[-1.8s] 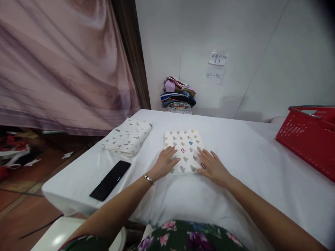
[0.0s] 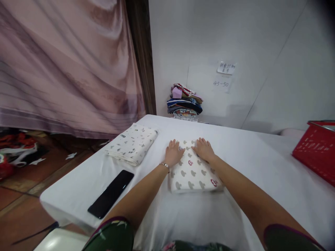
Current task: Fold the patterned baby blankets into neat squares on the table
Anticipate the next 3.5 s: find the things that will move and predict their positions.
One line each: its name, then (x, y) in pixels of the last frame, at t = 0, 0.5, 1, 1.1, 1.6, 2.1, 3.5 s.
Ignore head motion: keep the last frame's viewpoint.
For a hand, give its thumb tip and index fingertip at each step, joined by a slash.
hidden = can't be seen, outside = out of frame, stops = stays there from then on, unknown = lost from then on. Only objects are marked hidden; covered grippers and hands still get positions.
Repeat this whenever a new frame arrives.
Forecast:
cream mushroom-print baby blanket: (193, 169) (193, 169) (194, 164) (194, 164) (192, 160) (193, 158) (204, 170)
left hand: (185, 150)/(180, 144) (181, 144)/(177, 141) (180, 140)/(178, 140) (180, 139)/(178, 138) (177, 138)/(172, 136) (176, 154)/(168, 153) (200, 160)/(198, 156)
right hand: (193, 148)/(197, 142) (200, 142)/(202, 139) (202, 143)/(204, 141) (201, 143)/(201, 142) (199, 138)/(205, 135) (210, 160)/(216, 154) (202, 157)/(194, 145)

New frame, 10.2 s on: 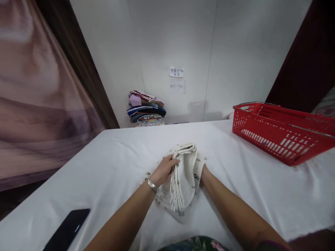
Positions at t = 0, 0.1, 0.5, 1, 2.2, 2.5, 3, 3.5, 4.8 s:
white baby blanket with small scattered prints: (182, 179) (180, 177) (177, 174) (177, 174) (173, 151) (173, 151) (174, 150) (174, 151) (179, 141)
left hand: (180, 161)/(179, 160) (174, 156)/(173, 155) (196, 175)/(189, 165) (189, 173)/(187, 168) (139, 149)/(136, 148) (146, 165)/(148, 160) (139, 169)/(146, 166) (133, 148)/(137, 145) (147, 98)/(136, 86)
right hand: (191, 153)/(186, 157) (193, 156)/(187, 158) (198, 158)/(190, 156) (201, 159)/(195, 155) (208, 131)/(208, 126) (206, 154)/(204, 150) (211, 160)/(207, 156) (213, 147)/(209, 145) (202, 93)/(210, 76)

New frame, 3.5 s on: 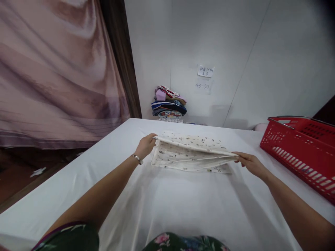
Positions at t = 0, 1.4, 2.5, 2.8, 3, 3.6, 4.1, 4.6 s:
white baby blanket with small scattered prints: (193, 152) (199, 143) (194, 153) (193, 166) (193, 167) (193, 167) (189, 165) (190, 165)
left hand: (155, 139)/(158, 137) (177, 95)/(169, 81) (157, 160)/(157, 157) (147, 183)/(147, 179) (148, 181)/(145, 176) (141, 181)/(142, 180) (147, 183)/(146, 180) (147, 187)/(145, 180)
right hand: (235, 158)/(231, 155) (236, 97)/(252, 79) (237, 174)/(233, 166) (242, 197)/(238, 191) (239, 200)/(236, 193) (149, 190)/(149, 184) (146, 189)/(147, 186) (149, 187)/(154, 187)

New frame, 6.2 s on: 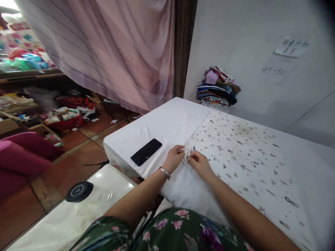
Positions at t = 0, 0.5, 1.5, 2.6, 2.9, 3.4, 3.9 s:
left hand: (185, 154)/(185, 149) (184, 154)/(185, 147) (192, 153)/(189, 147) (186, 156)/(185, 149) (188, 153)/(187, 148) (189, 152)/(187, 146) (190, 150)/(187, 145)
right hand: (188, 157)/(190, 160) (188, 158)/(189, 160) (189, 157)/(193, 156) (215, 145)/(214, 142) (205, 148)/(205, 145) (193, 152)/(194, 150) (190, 153)/(193, 153)

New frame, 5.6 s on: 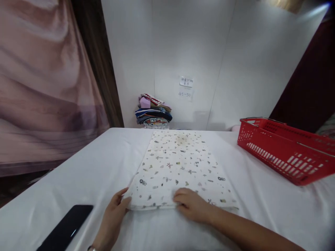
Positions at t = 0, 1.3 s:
left hand: (130, 196)/(128, 189) (121, 199)/(121, 184)

